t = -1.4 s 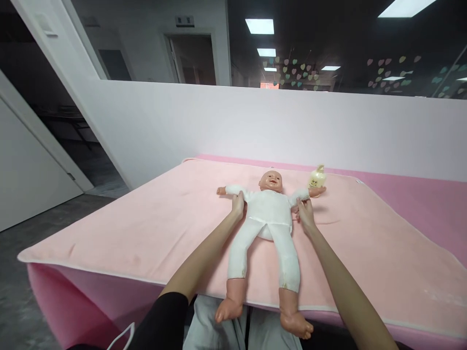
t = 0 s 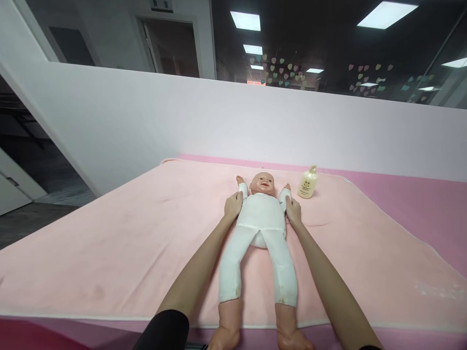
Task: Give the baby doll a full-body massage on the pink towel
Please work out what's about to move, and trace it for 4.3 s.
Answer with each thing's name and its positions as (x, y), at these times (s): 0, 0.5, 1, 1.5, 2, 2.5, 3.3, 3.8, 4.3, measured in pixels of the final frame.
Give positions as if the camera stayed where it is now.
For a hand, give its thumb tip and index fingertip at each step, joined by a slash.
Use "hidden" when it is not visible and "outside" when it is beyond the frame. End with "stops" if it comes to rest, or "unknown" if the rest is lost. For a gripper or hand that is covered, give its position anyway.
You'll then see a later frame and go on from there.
left hand: (241, 193)/(245, 201) (241, 192)/(244, 201) (241, 192)/(245, 201) (242, 192)/(244, 201) (242, 192)/(245, 200) (242, 193)/(245, 201) (244, 201)/(247, 192) (241, 190)/(244, 193) (242, 201)/(242, 197)
right hand: (287, 197)/(284, 203) (288, 196)/(284, 203) (288, 197)/(285, 203) (288, 196)/(284, 203) (288, 197)/(285, 205) (288, 197)/(286, 205) (288, 205)/(286, 200) (285, 199)/(287, 206) (290, 209)/(292, 207)

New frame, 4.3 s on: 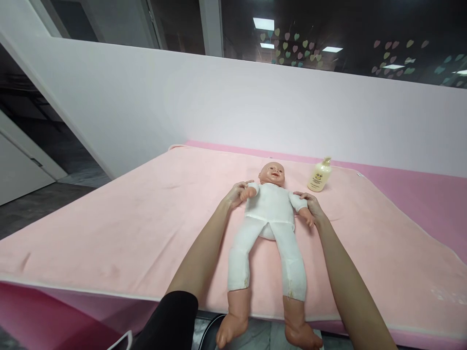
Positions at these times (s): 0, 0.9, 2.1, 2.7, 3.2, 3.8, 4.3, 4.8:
right hand: (298, 201)/(301, 199) (298, 201)/(302, 199) (297, 198)/(298, 195) (295, 192)/(296, 197) (293, 194)/(294, 196) (294, 197)/(293, 194) (291, 193)/(293, 198) (292, 193)/(293, 198)

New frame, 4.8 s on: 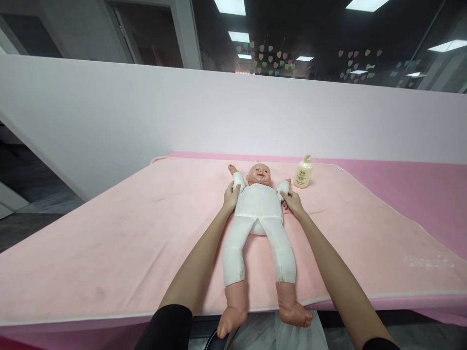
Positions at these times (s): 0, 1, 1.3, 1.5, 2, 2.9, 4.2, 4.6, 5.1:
right hand: (279, 192)/(282, 196) (280, 191)/(281, 196) (281, 194)/(284, 195) (285, 197)/(285, 194) (294, 193)/(296, 194) (311, 195)/(317, 195) (298, 201)/(294, 201) (286, 209)/(283, 211) (294, 193)/(296, 190)

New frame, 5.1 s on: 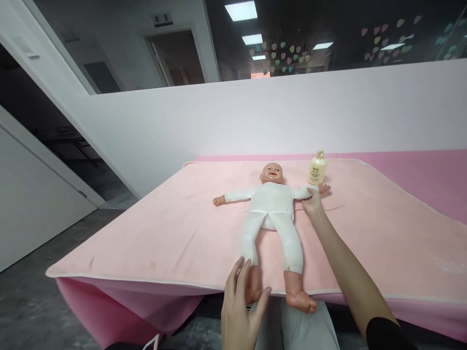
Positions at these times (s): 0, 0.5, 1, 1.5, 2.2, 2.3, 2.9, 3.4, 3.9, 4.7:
left hand: (261, 289)/(248, 264) (237, 279)/(227, 259) (235, 282)/(224, 265) (253, 231)/(251, 214) (247, 249)/(245, 231) (253, 227)/(254, 211) (238, 284)/(234, 261) (263, 224)/(266, 208) (244, 268)/(241, 245) (251, 281)/(244, 256)
right hand: (306, 189)/(308, 186) (304, 189)/(309, 185) (304, 189)/(313, 186) (293, 198)/(286, 186) (296, 193)/(297, 189) (293, 198)/(288, 187) (303, 190)/(305, 190) (293, 198)/(289, 187) (299, 192)/(302, 189) (301, 190)/(302, 188)

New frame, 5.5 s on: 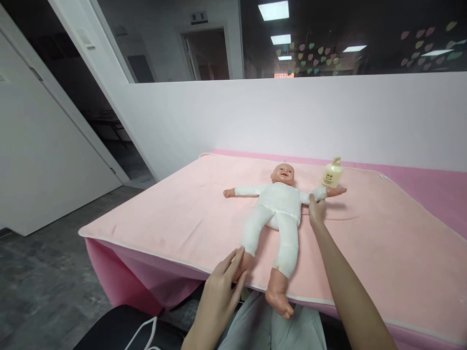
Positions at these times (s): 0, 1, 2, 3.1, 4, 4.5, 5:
left hand: (243, 272)/(243, 247) (229, 245)/(232, 231) (253, 184)/(247, 176) (261, 191)/(263, 180) (257, 188)/(258, 181) (265, 194)/(271, 184) (253, 186)/(255, 182)
right hand: (311, 195)/(313, 194) (353, 201)/(357, 197) (308, 285)/(312, 269) (288, 231)/(283, 220) (298, 277)/(290, 255) (288, 224)/(280, 212) (305, 281)/(310, 265)

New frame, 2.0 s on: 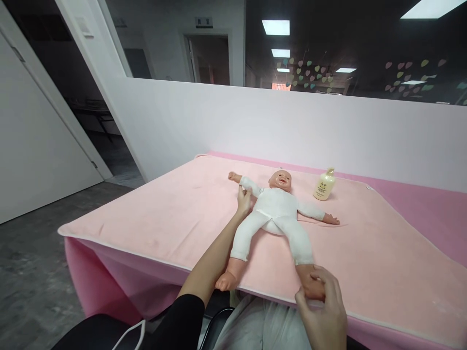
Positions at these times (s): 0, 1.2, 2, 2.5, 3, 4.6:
left hand: (251, 188)/(246, 181) (260, 196)/(261, 185) (256, 193)/(256, 186) (263, 199)/(269, 190) (252, 191)/(253, 187) (264, 201)/(266, 192)
right hand: (305, 287)/(308, 272) (286, 236)/(282, 224) (295, 279)/(289, 258) (286, 228)/(279, 217) (303, 282)/(308, 267) (284, 230)/(282, 218)

